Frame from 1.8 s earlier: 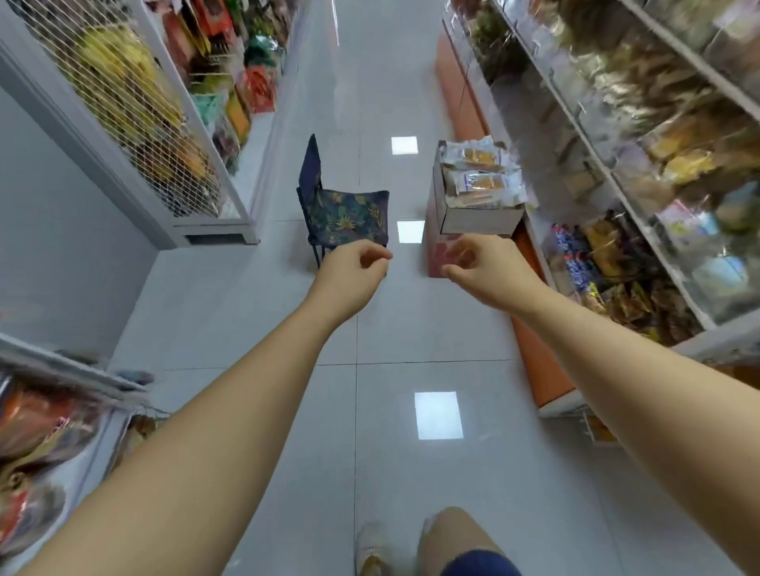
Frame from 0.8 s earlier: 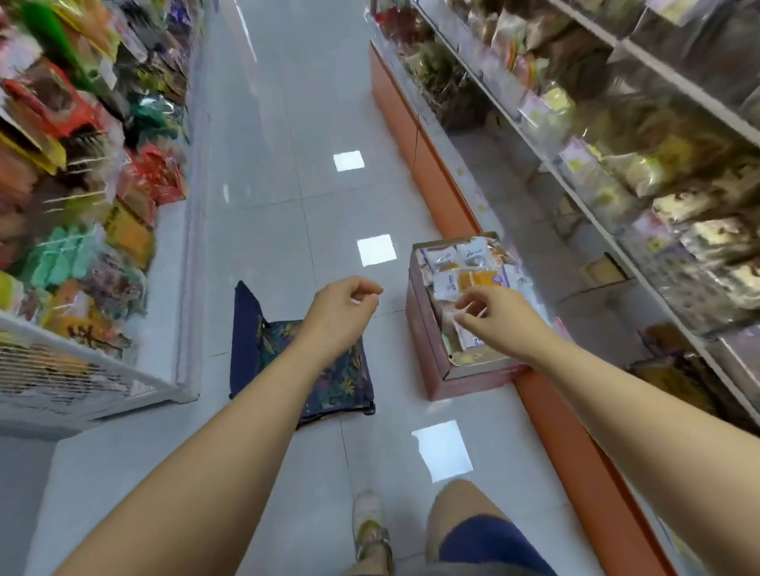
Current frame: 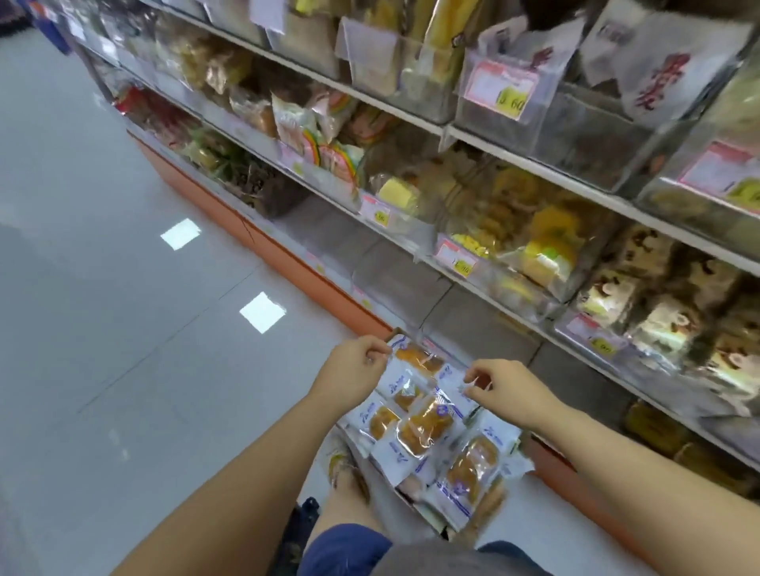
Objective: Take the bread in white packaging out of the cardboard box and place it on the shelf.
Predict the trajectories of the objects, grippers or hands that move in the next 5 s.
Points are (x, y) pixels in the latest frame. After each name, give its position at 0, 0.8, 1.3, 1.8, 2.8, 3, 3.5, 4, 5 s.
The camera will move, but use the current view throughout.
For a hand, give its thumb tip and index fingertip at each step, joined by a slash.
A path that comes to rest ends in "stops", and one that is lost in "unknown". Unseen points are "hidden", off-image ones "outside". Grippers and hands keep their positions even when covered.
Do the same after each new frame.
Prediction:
bread in white packaging: (471, 466) (471, 466) (469, 470) (469, 459) (387, 386) (385, 380) (390, 380) (390, 374) (480, 461)
bread in white packaging: (425, 425) (425, 425) (425, 425) (423, 439) (405, 453) (412, 450) (410, 452) (414, 433) (479, 497)
left hand: (379, 351)/(392, 349) (430, 400)/(441, 386) (448, 414)/(462, 394) (445, 407)/(457, 388) (385, 387)/(389, 356) (382, 380)/(387, 350) (386, 380)/(390, 348) (388, 375)/(389, 344) (485, 483)/(486, 442)
right hand: (465, 385)/(464, 384) (484, 468)/(505, 464) (464, 434)/(495, 444) (472, 432)/(503, 436) (442, 435)/(413, 402) (424, 424)/(410, 402) (424, 428)/(412, 411) (445, 425)/(448, 431) (519, 488)/(510, 487)

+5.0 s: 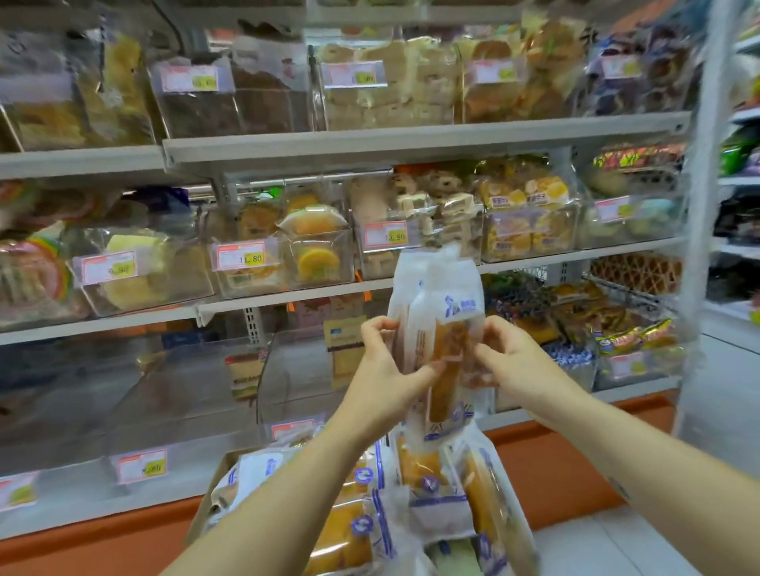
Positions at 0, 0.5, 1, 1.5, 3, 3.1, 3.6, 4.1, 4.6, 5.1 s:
bread in white packaging: (413, 333) (442, 314) (431, 327) (433, 330) hidden hidden hidden hidden hidden hidden
bread in white packaging: (449, 356) (450, 317) (436, 330) (441, 333) (438, 340) stops
bread in white packaging: hidden hidden hidden hidden (489, 497) (490, 499) (449, 395) (356, 388) (357, 392) (352, 386)
bread in white packaging: (427, 475) (427, 475) (427, 475) (427, 475) (427, 475) (427, 475) (427, 475) (427, 472) (426, 471) (421, 459)
left hand: (442, 361)/(401, 323) (446, 332)/(433, 307) (433, 340)/(421, 328) (450, 350)/(417, 333) (402, 465)/(408, 449) (403, 473)/(409, 456) (433, 409)/(412, 376) (343, 399)/(323, 367) (343, 401)/(322, 370) (337, 397)/(313, 364)
right hand: (467, 339)/(460, 342) (466, 322)/(465, 323) (455, 330)/(447, 316) (465, 350)/(460, 326) (471, 488)/(462, 401) (474, 484)/(459, 403) (453, 396)/(444, 329) (425, 463)/(437, 428) (417, 464)/(434, 449) (414, 463)/(423, 427)

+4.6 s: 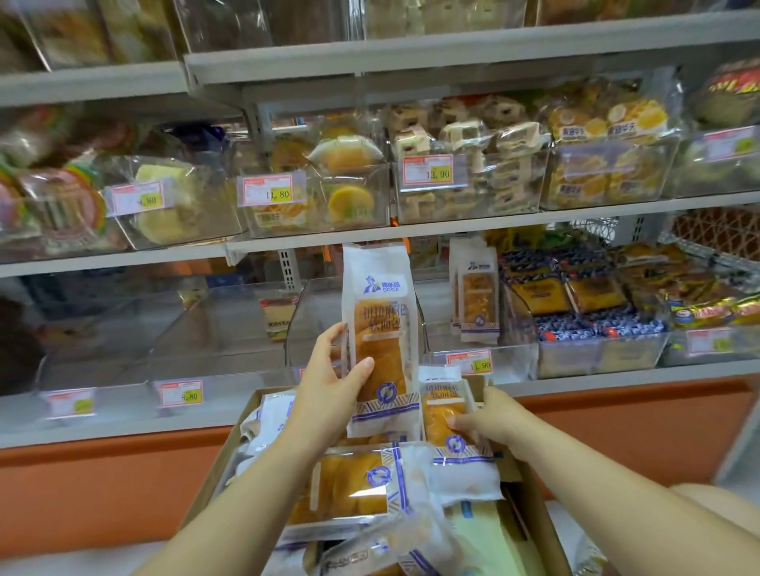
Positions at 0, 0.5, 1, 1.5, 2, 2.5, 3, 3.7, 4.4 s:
bread in white packaging: (380, 342) (374, 336) (418, 315) (483, 276) (486, 265) (480, 296) (483, 296) hidden hidden
bread in white packaging: (452, 432) (449, 419) (496, 286) (529, 264) (494, 263) (492, 296) (497, 296) (478, 295) (478, 295)
bread in white packaging: hidden hidden hidden hidden hidden hidden hidden (367, 423) (348, 424)
left hand: (366, 351)/(346, 317) (360, 347)/(337, 310) (415, 317)/(389, 287) (483, 263)/(473, 276) (491, 299)/(473, 276) (483, 322)/(467, 299) (488, 321)/(467, 298) (408, 353)/(410, 339) (326, 414)/(326, 385)
right hand: (444, 424)/(464, 410) (441, 423)/(454, 386) (492, 316)/(511, 261) (512, 298)/(528, 252) (491, 298)/(501, 265) (504, 314)/(507, 288) (510, 322)/(506, 296) (438, 375)/(431, 363) (374, 429)/(380, 405)

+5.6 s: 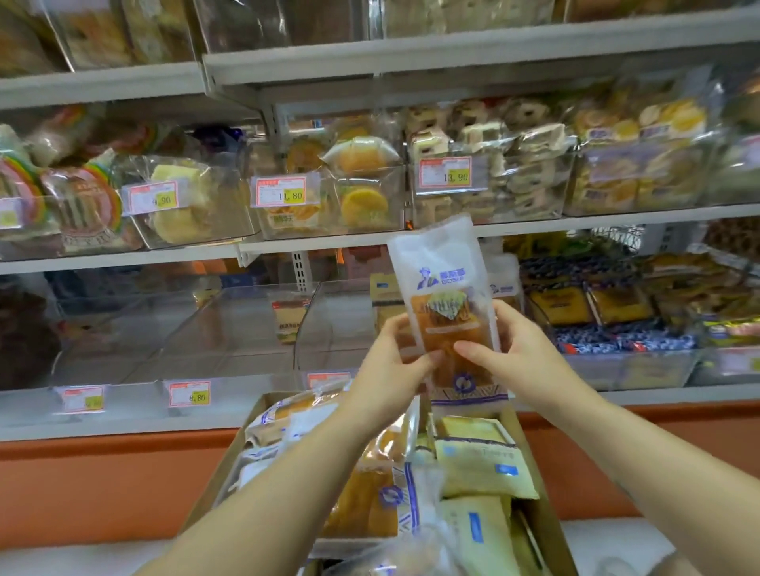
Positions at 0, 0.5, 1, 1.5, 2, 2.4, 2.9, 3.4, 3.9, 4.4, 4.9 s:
bread in white packaging: (449, 315) (516, 291) (517, 327) stops
bread in white packaging: (368, 501) hidden hidden hidden (344, 505) (340, 439) (319, 375) (304, 381) (311, 385) (303, 384) (379, 321)
bread in white packaging: hidden hidden hidden hidden (337, 484) (337, 484) (337, 484) (370, 456) (384, 382) (307, 389) (375, 339)
left hand: (442, 348)/(427, 313) (502, 308)/(494, 287) (510, 338)/(491, 310) (477, 343)/(481, 322) (339, 413)/(348, 395) (268, 391)/(266, 354) (311, 377)/(282, 337) (293, 376)/(276, 344) (293, 391)/(287, 356) (295, 379)/(284, 367) (387, 351)/(361, 322)
right hand: (453, 340)/(456, 307) (553, 341)/(559, 318) (542, 347)/(543, 322) (493, 358)/(483, 336) (361, 490)/(359, 454) (345, 449)/(353, 425) (339, 371)/(342, 343) (371, 433)/(406, 372) (406, 364)/(428, 292) (341, 374)/(350, 326) (400, 344)/(403, 292)

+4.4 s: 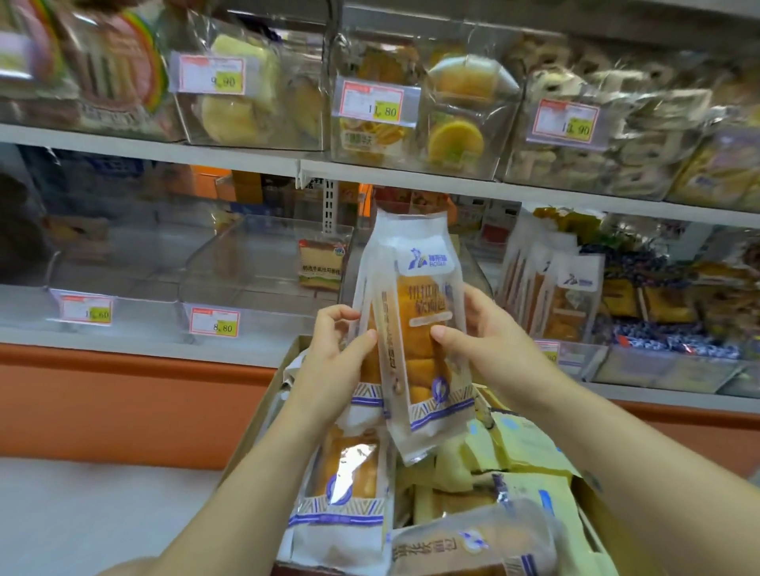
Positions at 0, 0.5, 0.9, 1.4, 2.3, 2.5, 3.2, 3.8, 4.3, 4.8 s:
bread in white packaging: (569, 309) (569, 309) (577, 303) (588, 295) (572, 305) stops
bread in white packaging: (374, 333) (481, 274) (571, 257) (546, 263) (556, 256) (531, 267) (507, 269) (491, 266) (492, 257) hidden
bread in white packaging: (422, 338) (521, 294) (580, 264) (564, 264) (569, 256) (545, 269) (517, 280) (496, 276) (495, 262) (498, 257)
left hand: (374, 325)/(364, 309) (501, 311)/(465, 274) (548, 281)/(545, 239) (538, 274)/(538, 246) (537, 273)/(550, 241) (510, 278)/(526, 250) (488, 277)/(485, 267) (493, 282)/(489, 270) (494, 282)/(490, 269) (493, 289)/(486, 276)
right hand: (429, 328)/(437, 277) (505, 306)/(514, 248) (574, 270)/(572, 241) (602, 284)/(624, 263) (572, 263)/(572, 245) (557, 267)/(554, 232) (514, 312)/(508, 285) (493, 327)/(481, 313) (482, 284)/(484, 276) (501, 292)/(500, 268)

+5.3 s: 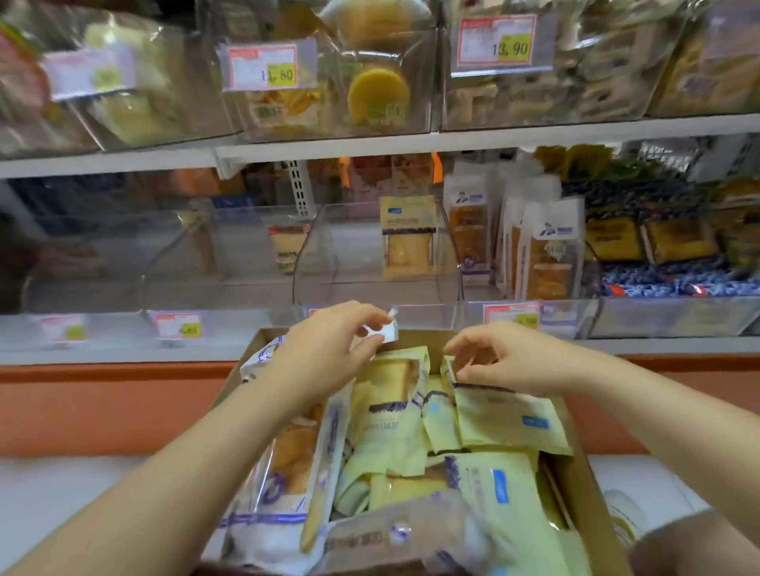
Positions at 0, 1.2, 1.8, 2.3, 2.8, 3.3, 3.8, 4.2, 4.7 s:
bread in white packaging: (291, 457) (280, 375) (211, 327) (235, 325) (387, 342) (393, 362) (401, 360) (457, 243) (516, 196)
bread in white packaging: hidden hidden (320, 348) (358, 299) (440, 360) (420, 379) (416, 389) (454, 285) (510, 232)
left hand: (383, 331)/(393, 316) (282, 389)/(265, 327) (205, 328)/(183, 310) (236, 328)/(214, 290) (381, 362)/(377, 293) (419, 382)/(361, 320) (410, 395)/(375, 336) (439, 307)/(418, 239) (498, 242)/(489, 200)
right hand: (451, 373)/(436, 353) (307, 326)/(306, 309) (346, 329)/(361, 316) (395, 261)/(373, 248) (448, 265)/(439, 260) (416, 288)/(416, 280) (429, 403)/(416, 333) (468, 300)/(464, 248) (515, 234)/(519, 202)

